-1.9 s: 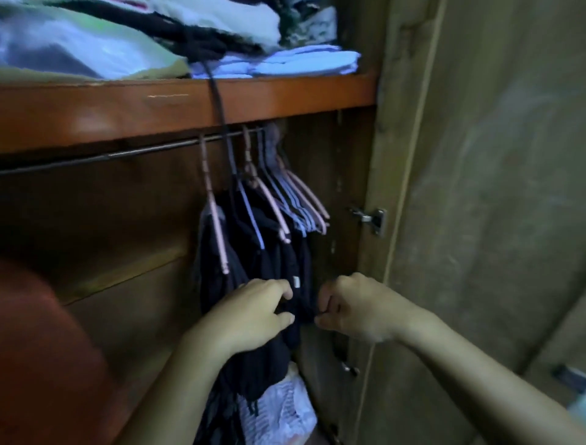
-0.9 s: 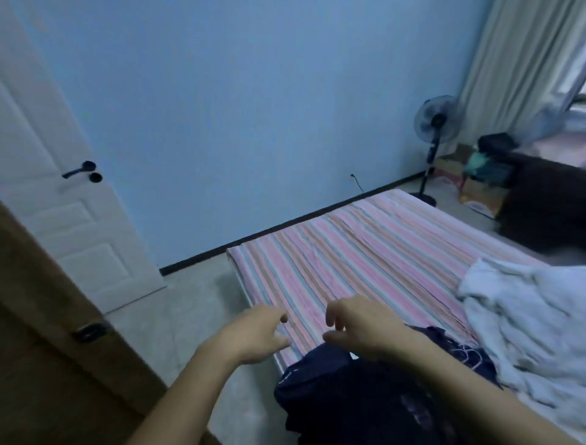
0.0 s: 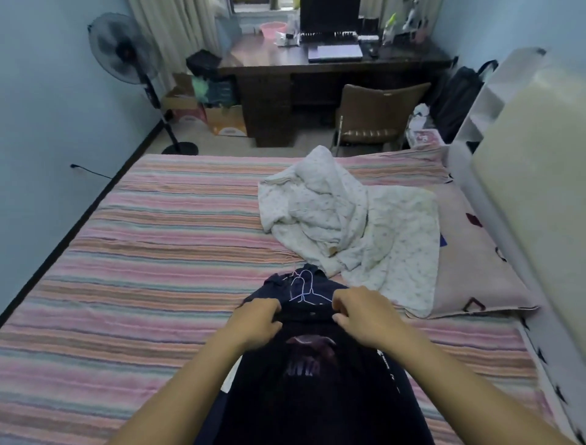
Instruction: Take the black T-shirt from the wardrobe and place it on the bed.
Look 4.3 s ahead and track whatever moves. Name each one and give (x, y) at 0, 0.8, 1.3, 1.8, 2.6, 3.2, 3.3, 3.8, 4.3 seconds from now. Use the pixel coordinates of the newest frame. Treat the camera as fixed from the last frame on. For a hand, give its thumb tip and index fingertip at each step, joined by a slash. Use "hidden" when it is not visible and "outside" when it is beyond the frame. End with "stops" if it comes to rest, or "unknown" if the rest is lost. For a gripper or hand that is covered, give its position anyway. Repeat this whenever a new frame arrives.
black T-shirt on a hanger: (309, 376) (309, 360) (310, 361) (313, 367) outside hidden hidden hidden hidden
left hand: (279, 320)/(277, 312) (282, 318)/(277, 304) (280, 318)/(277, 314) (265, 324)/(262, 322) outside unknown
right hand: (333, 311)/(335, 307) (337, 316)/(341, 302) (344, 320)/(347, 316) (352, 323)/(347, 316) (368, 346)/(369, 348) unknown

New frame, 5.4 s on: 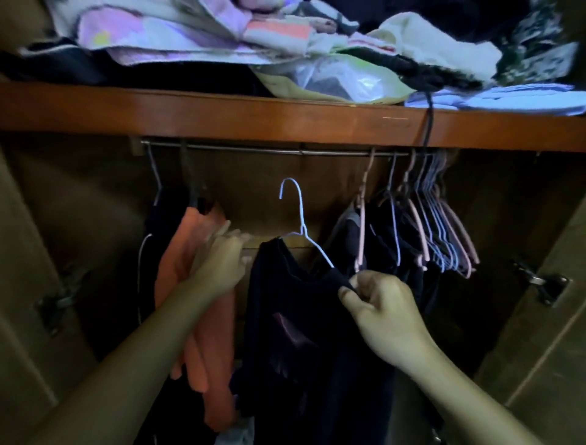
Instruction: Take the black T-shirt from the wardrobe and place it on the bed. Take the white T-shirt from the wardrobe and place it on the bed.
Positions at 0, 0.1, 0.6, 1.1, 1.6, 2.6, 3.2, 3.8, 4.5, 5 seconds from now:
black T-shirt on a hanger: (307, 353) (301, 343) (250, 302) (223, 307) (226, 338) hidden hidden hidden hidden hidden
left hand: (248, 255)/(254, 235) (230, 255)/(235, 235) (220, 248)/(220, 234) (209, 253)/(210, 250) (252, 255)/(250, 256) (541, 416)/(540, 389) unknown
right hand: (341, 287)/(361, 305) (329, 273)/(345, 291) (254, 198)/(262, 206) (223, 219)/(224, 229) (267, 266)/(267, 274) (571, 439)/(570, 444) unknown

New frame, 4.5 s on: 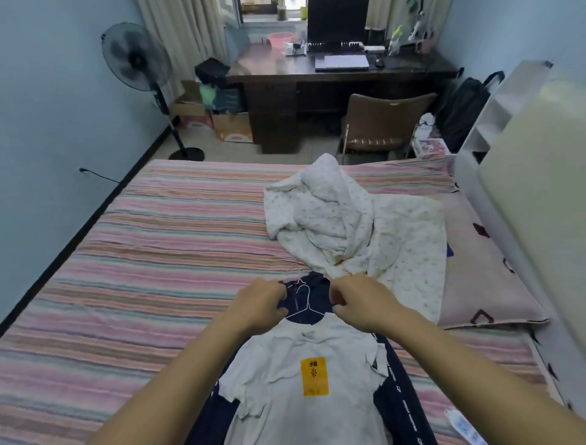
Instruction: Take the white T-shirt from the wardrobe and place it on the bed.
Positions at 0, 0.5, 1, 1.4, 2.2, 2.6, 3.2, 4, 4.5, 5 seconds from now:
white T-shirt with yellow patch on a hanger: (309, 385) (309, 385) (312, 379) (310, 371) outside hidden hidden hidden hidden hidden
left hand: (284, 307)/(275, 304) (284, 314)/(281, 314) (271, 329)/(273, 328) (267, 325)/(263, 326) (176, 385)/(177, 396) unknown
right hand: (339, 302)/(335, 302) (337, 309)/(334, 307) (334, 323)/(336, 319) (339, 322)/(344, 324) (373, 328)/(359, 334) outside unknown

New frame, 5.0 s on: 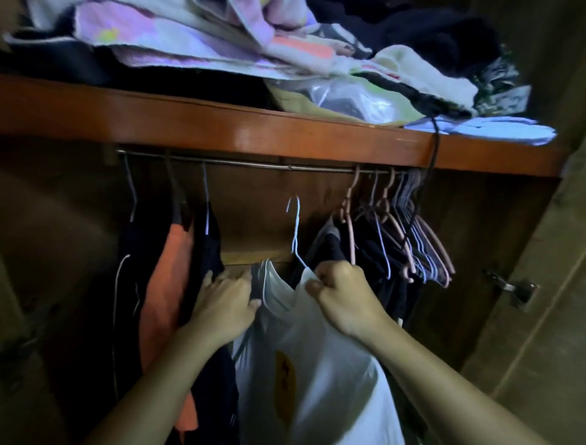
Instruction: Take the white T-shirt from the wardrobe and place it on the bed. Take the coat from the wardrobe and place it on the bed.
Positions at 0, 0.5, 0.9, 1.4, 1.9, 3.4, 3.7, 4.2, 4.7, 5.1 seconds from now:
white T-shirt with yellow patch on a hanger: (311, 367) (275, 324) (272, 337) (276, 323) stops
left hand: (260, 295)/(251, 271) (250, 272)/(240, 262) (246, 276)/(236, 267) (289, 274)/(287, 263) (432, 390)/(421, 360) unknown
right hand: (312, 282)/(329, 296) (255, 199)/(261, 209) (256, 227)/(260, 233) (300, 278)/(310, 286) (447, 406)/(453, 403) unknown

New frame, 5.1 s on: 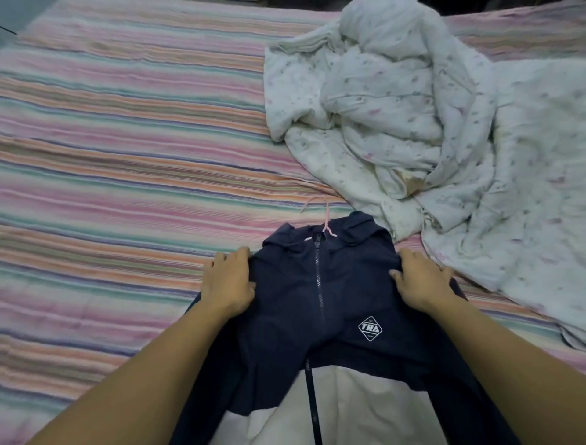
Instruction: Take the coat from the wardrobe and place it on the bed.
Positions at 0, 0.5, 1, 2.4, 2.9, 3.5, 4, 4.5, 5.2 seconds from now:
navy and white coat on a hanger: (319, 344) (327, 365) hidden hidden hidden hidden hidden hidden hidden
left hand: (252, 280)/(246, 261) (230, 293)/(218, 296) unknown
right hand: (390, 267)/(398, 262) (483, 311)/(507, 323) unknown

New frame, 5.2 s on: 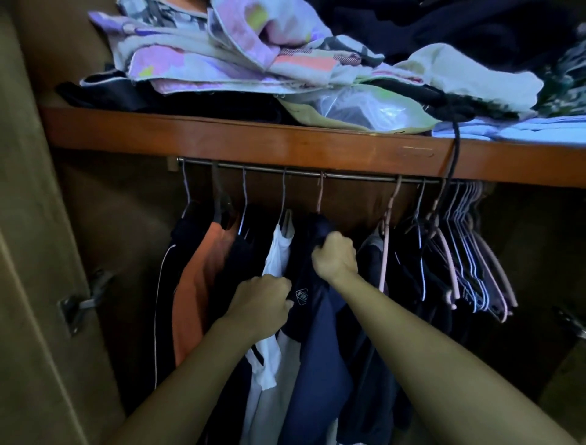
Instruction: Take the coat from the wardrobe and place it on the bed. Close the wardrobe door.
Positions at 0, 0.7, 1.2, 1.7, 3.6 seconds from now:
navy and white coat on a hanger: (313, 344) (318, 364) stops
wooden wardrobe door with a sticker: (41, 275) (41, 275) (41, 275) outside (177, 221)
left hand: (293, 293)/(285, 289) (250, 328)/(235, 304) unknown
right hand: (321, 247)/(326, 248) (280, 319)/(272, 297) unknown

